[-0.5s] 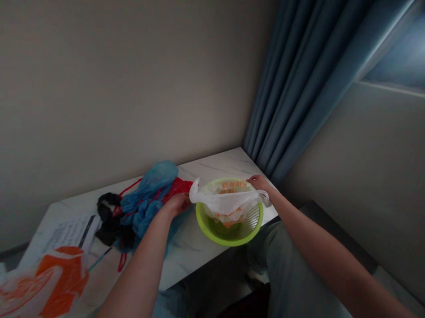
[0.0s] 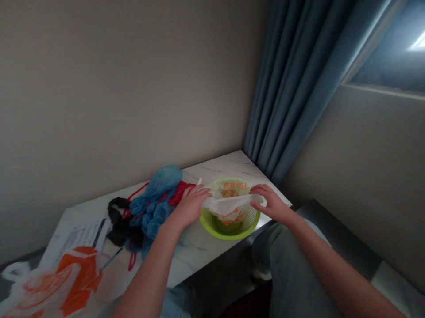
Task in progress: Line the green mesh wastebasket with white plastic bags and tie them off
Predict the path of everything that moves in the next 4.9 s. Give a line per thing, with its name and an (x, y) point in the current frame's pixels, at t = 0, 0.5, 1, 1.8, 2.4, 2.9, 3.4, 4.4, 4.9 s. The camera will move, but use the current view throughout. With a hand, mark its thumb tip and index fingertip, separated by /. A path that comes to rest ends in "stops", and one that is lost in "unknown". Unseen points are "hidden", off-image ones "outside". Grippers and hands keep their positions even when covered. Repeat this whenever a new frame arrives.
left hand: (200, 202)/(213, 197) (202, 235)/(205, 216) (202, 226)/(204, 227) (199, 231)/(201, 231) (192, 210)/(195, 216) (187, 200)/(194, 208) (194, 204)/(195, 206) (198, 214)/(194, 216) (198, 215)/(198, 217)
right hand: (252, 203)/(249, 196) (259, 221)/(256, 216) (252, 225)/(253, 229) (251, 228)/(251, 231) (240, 283)/(225, 256) (264, 190)/(257, 199) (247, 203)/(242, 205) (246, 203)/(251, 209) (249, 194)/(253, 199)

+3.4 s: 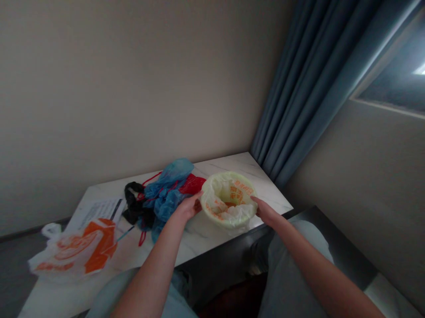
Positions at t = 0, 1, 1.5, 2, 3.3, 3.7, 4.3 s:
left hand: (203, 194)/(203, 195) (206, 202)/(202, 203) (206, 202)/(205, 205) (209, 192)/(211, 191) (207, 202)/(206, 200) (212, 208)/(211, 210) (205, 197)/(203, 194)
right hand: (250, 198)/(246, 200) (249, 199)/(253, 204) (253, 190)/(256, 196) (258, 201)/(254, 207) (261, 195)/(260, 199) (255, 196)/(254, 198) (253, 199)/(259, 191)

